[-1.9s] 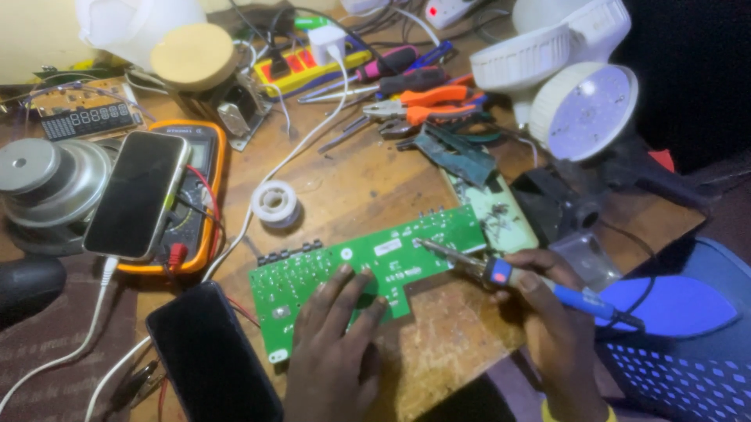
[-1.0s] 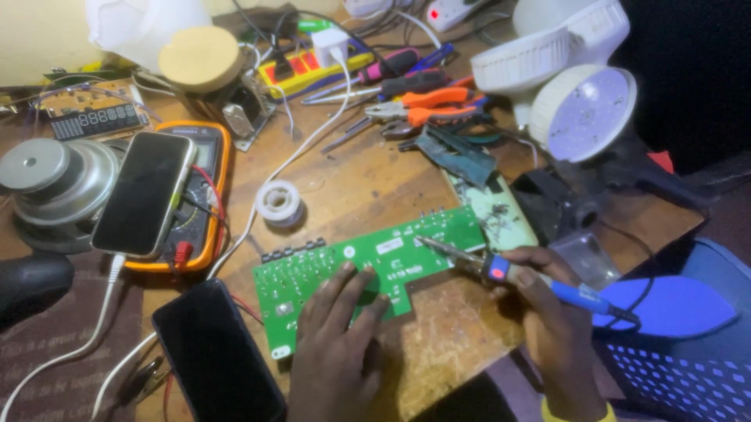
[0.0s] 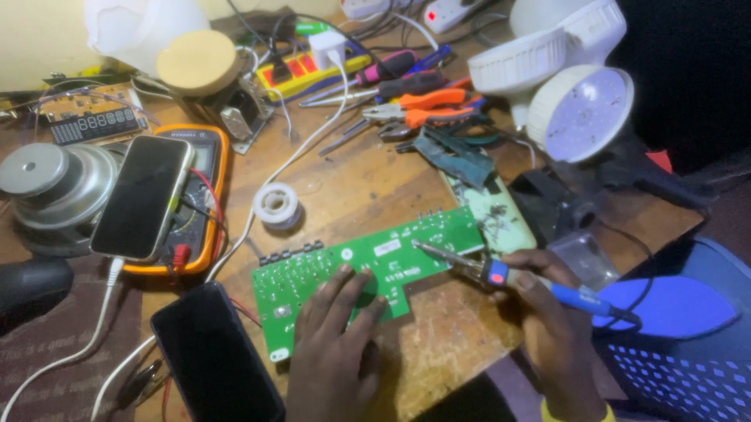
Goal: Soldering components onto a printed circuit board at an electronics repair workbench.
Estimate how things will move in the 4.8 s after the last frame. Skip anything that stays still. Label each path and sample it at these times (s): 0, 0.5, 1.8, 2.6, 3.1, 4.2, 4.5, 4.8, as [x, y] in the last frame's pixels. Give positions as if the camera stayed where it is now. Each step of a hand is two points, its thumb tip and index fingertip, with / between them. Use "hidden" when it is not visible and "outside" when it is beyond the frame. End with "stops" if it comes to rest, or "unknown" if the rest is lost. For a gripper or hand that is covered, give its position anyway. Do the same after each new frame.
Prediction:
blue soldering iron: [527, 284] [527, 284] [550, 273] [552, 348] [524, 302] [513, 299] [507, 309] [503, 310]
left hand: [372, 344]/[383, 303] [372, 344]/[382, 303] [366, 345]/[380, 308] outside/[388, 387] [376, 385]/[389, 369] [384, 317]/[392, 290] stops
right hand: [520, 276]/[508, 263] [522, 277]/[511, 262] [564, 273]/[535, 242] [547, 344]/[544, 327] [507, 303]/[509, 281] [497, 290]/[494, 276] [492, 304]/[493, 289] [491, 308]/[493, 291]

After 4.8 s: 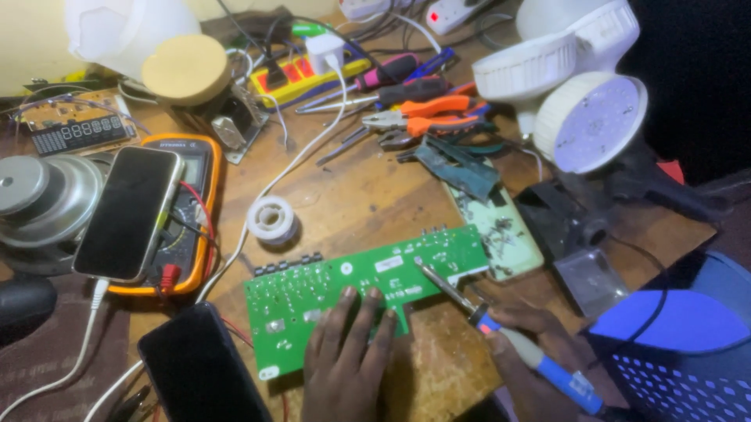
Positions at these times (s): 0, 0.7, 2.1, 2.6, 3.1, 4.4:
left hand: [389, 340]/[392, 312] [384, 345]/[393, 312] [380, 342]/[393, 313] [378, 345]/[393, 312] [379, 344]/[393, 312] [380, 363]/[393, 315]

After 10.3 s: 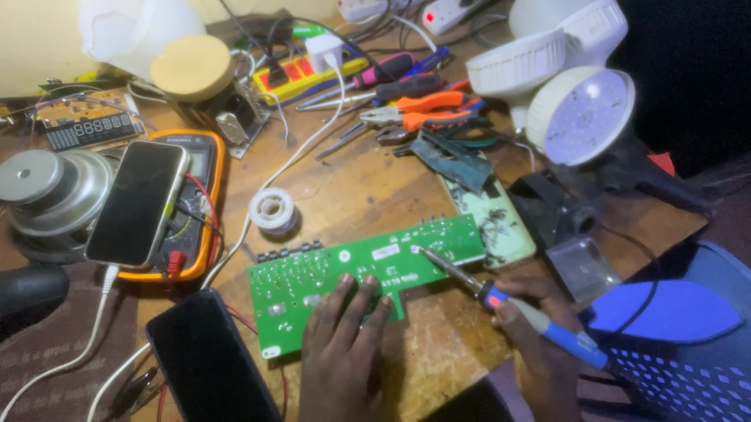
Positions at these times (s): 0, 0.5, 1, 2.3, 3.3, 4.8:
blue soldering iron: [514, 309] [513, 310] [509, 309] [508, 309] [506, 307] [544, 295]
right hand: [506, 307]/[505, 289] [504, 308]/[503, 289] [499, 306]/[498, 286] [497, 307]/[498, 289] [496, 307]/[496, 290] [543, 288]/[536, 271]

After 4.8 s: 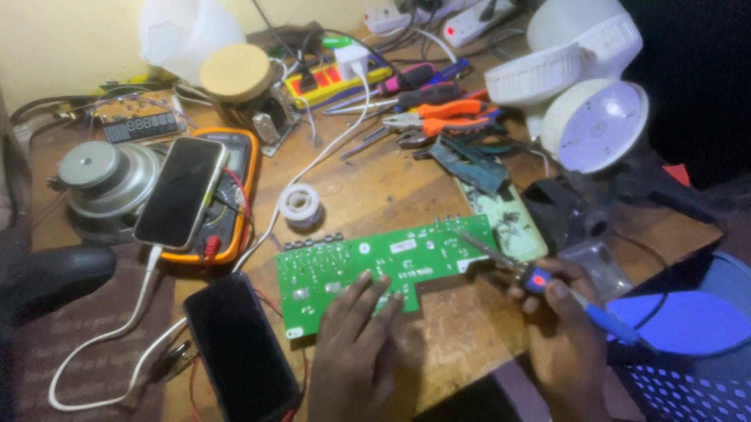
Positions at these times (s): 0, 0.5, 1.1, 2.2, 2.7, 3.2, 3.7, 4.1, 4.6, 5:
blue soldering iron: [554, 291] [551, 267] [555, 280] [534, 283] stops
white spool of solder wire: [300, 205] [305, 202] [281, 192] hidden hidden hidden hidden hidden hidden hidden
left hand: [387, 337]/[400, 297] [317, 213]/[303, 186] [295, 182]/[304, 189] [418, 261]/[410, 265] [415, 261]/[409, 264] [417, 260]/[411, 263] [414, 259]/[412, 262] [415, 260]/[412, 265] [417, 261]/[416, 258] [411, 254]/[406, 256]
right hand: [553, 283]/[546, 268] [542, 255]/[538, 243] [553, 274]/[542, 259] [526, 276]/[520, 264] [521, 274]/[516, 266] [523, 273]/[516, 264] [520, 274]/[517, 264] [522, 275]/[515, 266] [528, 276]/[520, 265] [519, 278]/[515, 268]

